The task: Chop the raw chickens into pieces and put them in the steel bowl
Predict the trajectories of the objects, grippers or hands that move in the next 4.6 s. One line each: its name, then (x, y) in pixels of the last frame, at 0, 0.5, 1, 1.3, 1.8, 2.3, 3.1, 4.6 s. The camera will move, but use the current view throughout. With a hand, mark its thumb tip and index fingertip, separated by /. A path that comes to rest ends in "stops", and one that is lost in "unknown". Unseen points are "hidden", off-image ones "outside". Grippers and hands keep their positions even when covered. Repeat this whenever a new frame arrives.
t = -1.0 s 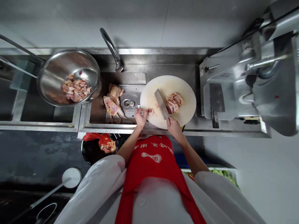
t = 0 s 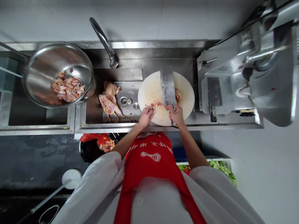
steel cleaver: (168, 90) (205, 110) (187, 103) (154, 108) (151, 103) (151, 103) (169, 102) (159, 99)
raw chicken strip: (155, 106) (160, 102) hidden hidden hidden hidden hidden hidden
raw chicken strip: hidden hidden (156, 102) (136, 97) (151, 109) (151, 109) (155, 109) (153, 114)
left hand: (153, 114)/(154, 112) (166, 109)/(167, 107) (155, 102)/(152, 102) (139, 99)/(137, 100) (135, 115)/(137, 114) (120, 124)/(122, 123) (157, 111)/(158, 108) (147, 114)/(146, 112)
right hand: (169, 105)/(169, 109) (196, 124)/(193, 126) (181, 121)/(178, 123) (163, 120)/(163, 123) (161, 118)/(162, 119) (160, 114)/(161, 115) (173, 117)/(172, 120) (165, 112)/(165, 114)

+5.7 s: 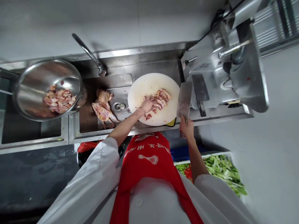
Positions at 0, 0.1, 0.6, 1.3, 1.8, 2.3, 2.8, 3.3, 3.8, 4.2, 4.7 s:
steel cleaver: (183, 105) (187, 105) (147, 119) (142, 102) (137, 103) (144, 96) (152, 88) (148, 107) (140, 102) (137, 92) hidden
raw chicken strip: (153, 102) (154, 101) (128, 86) (139, 108) (137, 111) (140, 108) (144, 109) (144, 111) (139, 112) (140, 110) hidden
left hand: (155, 105)/(157, 103) (156, 106)/(156, 105) (132, 88)/(129, 90) (122, 122)/(123, 122) (135, 113)/(136, 112) (138, 112)/(143, 108) (133, 111)/(133, 109) (145, 112)/(147, 112) (137, 113)/(138, 112) (143, 115)/(144, 114) (160, 102)/(162, 102)

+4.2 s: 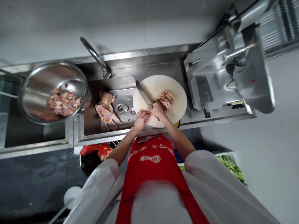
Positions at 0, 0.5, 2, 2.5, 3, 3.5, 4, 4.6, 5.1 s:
steel cleaver: (143, 94) hidden (143, 82) (162, 104) (153, 107) (153, 106) (153, 107) (179, 75) (151, 101)
raw chicken chunk: hidden (164, 101) (145, 115) (154, 118) (152, 115) (152, 115) (151, 115) stops
left hand: (149, 116)/(150, 116) (165, 104)/(167, 103) (143, 116)/(140, 116) (155, 121)/(156, 118) (135, 112)/(136, 110) (123, 122)/(124, 123) (152, 116)/(153, 117) (132, 121)/(133, 122) (147, 116)/(153, 116)

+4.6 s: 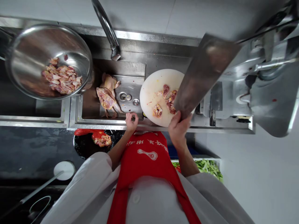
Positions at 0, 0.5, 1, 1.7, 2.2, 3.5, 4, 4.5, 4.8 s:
steel cleaver: (203, 76) (161, 97) (182, 104) (164, 110) (164, 109) (208, 107) (209, 126) (158, 119) (167, 109)
raw chicken chunk: (157, 111) (157, 111) (163, 111) (159, 113) (159, 112) (170, 106) hidden hidden hidden
raw chicken strip: (165, 90) (165, 90) (165, 90) (165, 90) (165, 90) (165, 90) (169, 89) (160, 86) (165, 93)
left hand: (137, 115)/(137, 116) (153, 113)/(158, 114) (161, 113)/(160, 108) (159, 115)/(161, 113) (161, 114)/(161, 113) (172, 109)/(174, 107) (169, 95)/(171, 92) (163, 89)/(159, 86) (167, 93)/(163, 90)
right hand: (171, 113)/(172, 112) (165, 112)/(164, 112) (179, 121)/(178, 121) (166, 122)/(166, 121) (167, 122)/(167, 121) (201, 123)/(198, 123) (201, 136)/(198, 137) (166, 131)/(165, 130) (171, 122)/(170, 121)

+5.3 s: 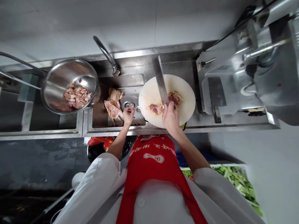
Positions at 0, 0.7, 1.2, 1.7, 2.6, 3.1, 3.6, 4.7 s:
steel cleaver: (161, 81) (159, 113) (159, 90) (156, 90) (150, 90) (152, 100) (153, 110) (155, 108)
raw chicken strip: hidden hidden hidden (155, 100) (145, 109) stops
left hand: (134, 109)/(135, 108) (154, 110)/(156, 109) (151, 114)/(152, 112) (154, 100)/(156, 99) (125, 123)/(125, 122) (129, 118)/(129, 117) (132, 108)/(131, 106) (150, 117)/(152, 114)
right hand: (165, 108)/(167, 105) (164, 123)/(164, 122) (163, 101)/(164, 100) unknown

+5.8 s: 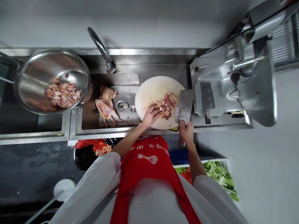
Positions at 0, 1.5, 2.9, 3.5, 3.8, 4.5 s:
steel cleaver: (184, 107) (152, 82) (198, 130) (149, 112) (161, 106) (157, 91)
raw chicken strip: hidden (143, 108) (150, 104) hidden hidden hidden
raw chicken strip: hidden hidden hidden (155, 84) (146, 110) (145, 112)
left hand: (159, 113)/(160, 111) (140, 113)/(139, 113) unknown
right hand: (182, 121)/(181, 121) (156, 107)/(158, 105) (194, 142)/(190, 143) (157, 122)/(156, 122) (167, 116)/(166, 115) (162, 107)/(163, 105)

